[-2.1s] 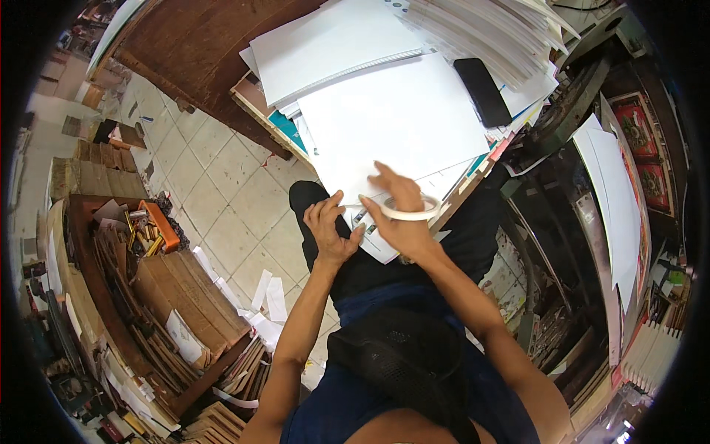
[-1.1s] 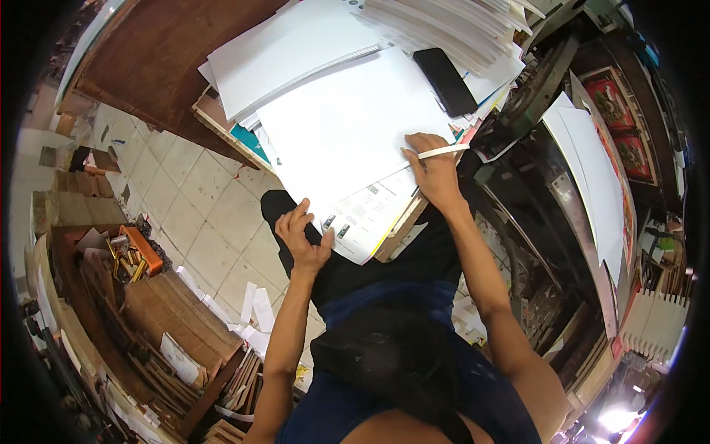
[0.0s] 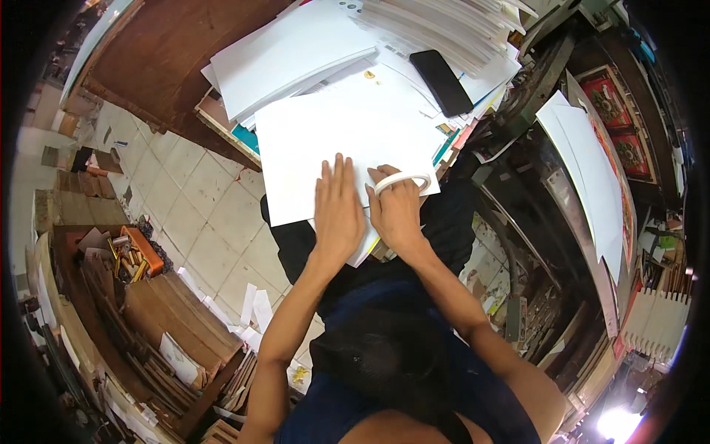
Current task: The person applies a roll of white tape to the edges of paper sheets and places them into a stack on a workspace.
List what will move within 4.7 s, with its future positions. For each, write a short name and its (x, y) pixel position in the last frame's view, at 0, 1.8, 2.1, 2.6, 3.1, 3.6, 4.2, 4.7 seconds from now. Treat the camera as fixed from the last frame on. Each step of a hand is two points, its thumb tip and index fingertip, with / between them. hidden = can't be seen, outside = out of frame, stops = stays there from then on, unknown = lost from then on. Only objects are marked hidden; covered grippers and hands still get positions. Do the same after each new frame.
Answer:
white tape roll: (402, 182) (469, 198) (475, 202) (472, 188) (470, 194) (520, 231) (515, 230) (514, 242)
white paper sheet: (346, 155) (326, 167) (325, 168) (323, 162) (322, 165) (334, 164) (119, 1) (119, 1)
left hand: (351, 192)/(345, 161) (411, 195)/(410, 167) (419, 196)/(407, 165) (418, 178)/(403, 149) (420, 180)/(402, 150) (399, 205)/(383, 157) unknown
right hand: (372, 186)/(375, 168) (442, 186)/(449, 173) (447, 190)/(452, 178) (443, 177)/(445, 165) (441, 181)/(444, 169) (496, 200)/(502, 194) (496, 206)/(501, 198) (497, 218)/(502, 211)

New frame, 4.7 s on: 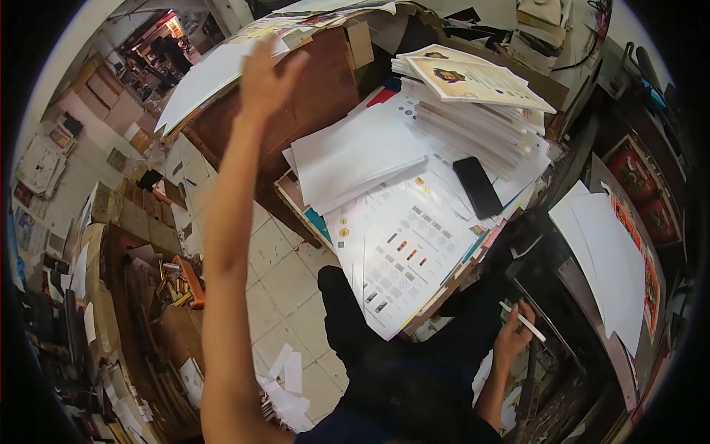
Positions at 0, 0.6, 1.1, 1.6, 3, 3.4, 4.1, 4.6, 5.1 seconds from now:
white tape roll: (529, 325) (518, 324) (449, 288) (414, 281) (391, 281) (394, 281) (473, 247) (465, 246) (463, 244)
white paper sheet: (355, 153) (386, 214) (386, 226) (387, 225) (391, 221) stops
left hand: (300, 60)/(274, 37) (386, 258)/(388, 224) (366, 285)/(324, 268) (369, 297)/(328, 274) (370, 300)/(350, 280) (371, 299)/(354, 283) (367, 297)/(353, 283) stops
right hand: (515, 305)/(520, 298) (499, 305)/(504, 298) (413, 283)/(419, 266) (383, 280)/(385, 263) (364, 279)/(365, 263) (368, 278)/(371, 262) (447, 246)/(454, 234) (442, 250)/(446, 238) (441, 250)/(444, 239)

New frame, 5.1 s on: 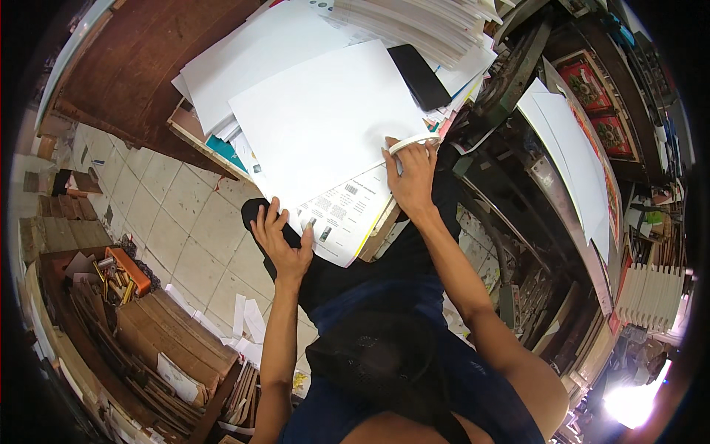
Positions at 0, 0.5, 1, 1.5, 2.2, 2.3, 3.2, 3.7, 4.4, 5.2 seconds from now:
white tape roll: (414, 142) (412, 140) (393, 158) (437, 168) (445, 161) (445, 160) (442, 160) (442, 161) (435, 188) (443, 189)
white paper sheet: (323, 122) (323, 122) (317, 131) (320, 144) (314, 144) stops
left hand: (306, 223)/(286, 209) (306, 223)/(285, 208) (322, 195)/(312, 171) (346, 181)/(337, 155) (345, 182)/(336, 157) unknown
right hand: (387, 151)/(389, 138) (386, 152)/(388, 141) (371, 172)/(373, 166) (405, 172)/(415, 157) (421, 167)/(424, 158) (420, 168)/(424, 158) (418, 169)/(421, 159) (416, 171)/(420, 163) (410, 187)/(412, 180) (412, 193)/(416, 189)

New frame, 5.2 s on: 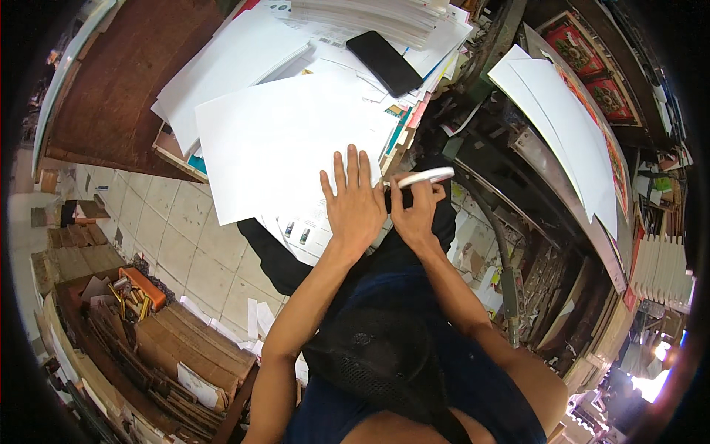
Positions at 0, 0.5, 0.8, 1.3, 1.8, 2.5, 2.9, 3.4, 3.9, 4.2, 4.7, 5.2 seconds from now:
white tape roll: (426, 176) (489, 202) (487, 201) (504, 205) (504, 206) (483, 209) (468, 192) (474, 202) (426, 189) (364, 189) (324, 201) (316, 207)
white paper sheet: (288, 147) (290, 148) (337, 202) hidden hidden hidden hidden hidden hidden hidden hidden hidden
white paper sheet: (229, 67) (229, 67) (229, 67) (229, 67) (229, 67) (244, 88) (254, 102) (249, 96) (293, 135) (293, 139) stops
left hand: (378, 183)/(361, 151) (345, 187)/(307, 151) (351, 255)/(358, 213) unknown
right hand: (394, 184)/(396, 180) (455, 180)/(456, 174) (454, 181)/(455, 176) (479, 184)/(479, 178) (480, 187)/(481, 182) (461, 193)/(461, 187) (438, 177)/(438, 169) (444, 187)/(444, 179) (384, 184)/(387, 171) (323, 199)/(320, 183) (293, 217)/(281, 200) (290, 223)/(276, 208)

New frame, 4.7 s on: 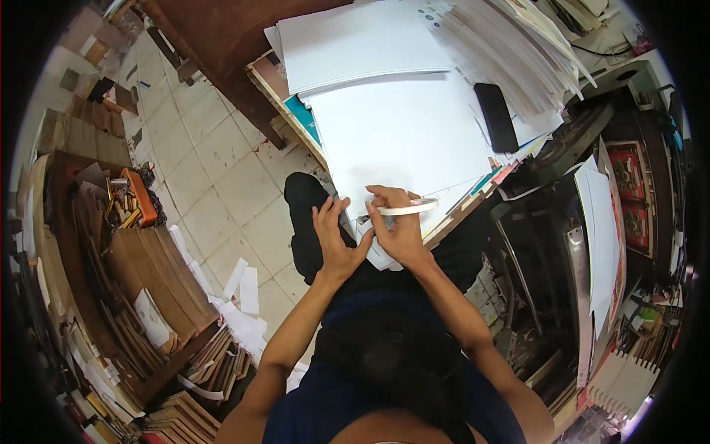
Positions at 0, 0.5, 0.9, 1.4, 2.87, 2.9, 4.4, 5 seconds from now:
white tape roll: (407, 206) (396, 208) (396, 210) (395, 213) (484, 167) (485, 168) (438, 204) (490, 203)
white paper sheet: (399, 139) (401, 139) (400, 138) (401, 135) (410, 140) (411, 141) (385, 168) (385, 167)
left hand: (368, 227)/(338, 197) (362, 227)/(344, 205) (358, 224)/(348, 214) (357, 224)/(353, 213) (355, 222)/(347, 215) (354, 222)/(347, 215) (399, 198)/(403, 172) unknown
right hand: (370, 206)/(368, 186) (363, 210)/(358, 191) (364, 211)/(356, 193) (359, 212)/(362, 199) (459, 171)/(464, 169) (458, 171)/(464, 169) (415, 205)/(419, 202) (466, 199)/(470, 195)

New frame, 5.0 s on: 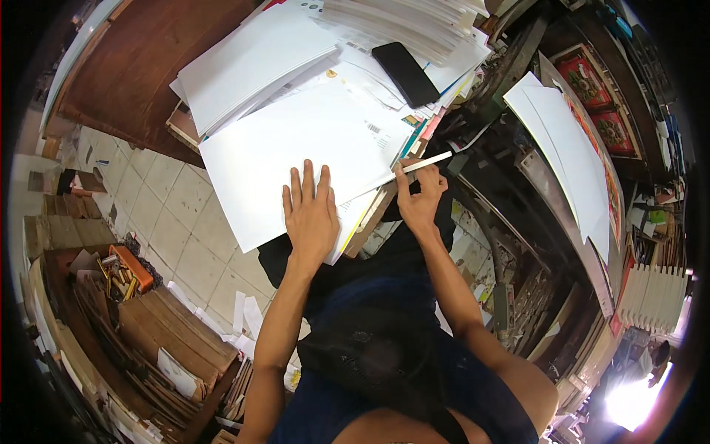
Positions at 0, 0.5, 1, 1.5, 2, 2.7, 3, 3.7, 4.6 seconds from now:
white tape roll: (427, 162) (425, 163) (424, 162) (415, 191) (429, 180) (465, 216) (489, 216) (498, 221) (488, 221)
white paper sheet: (295, 170) (296, 169) (294, 170) (292, 170) (293, 172) (291, 169) (299, 174) hidden (85, 36)
right hand: (400, 168)/(403, 162) (398, 170)/(399, 163) (398, 171)/(399, 164) (389, 190)/(390, 181) (399, 181)/(402, 171) (425, 197)/(423, 195) (457, 195)/(458, 190) (473, 201)/(474, 195) (466, 202)/(467, 196)

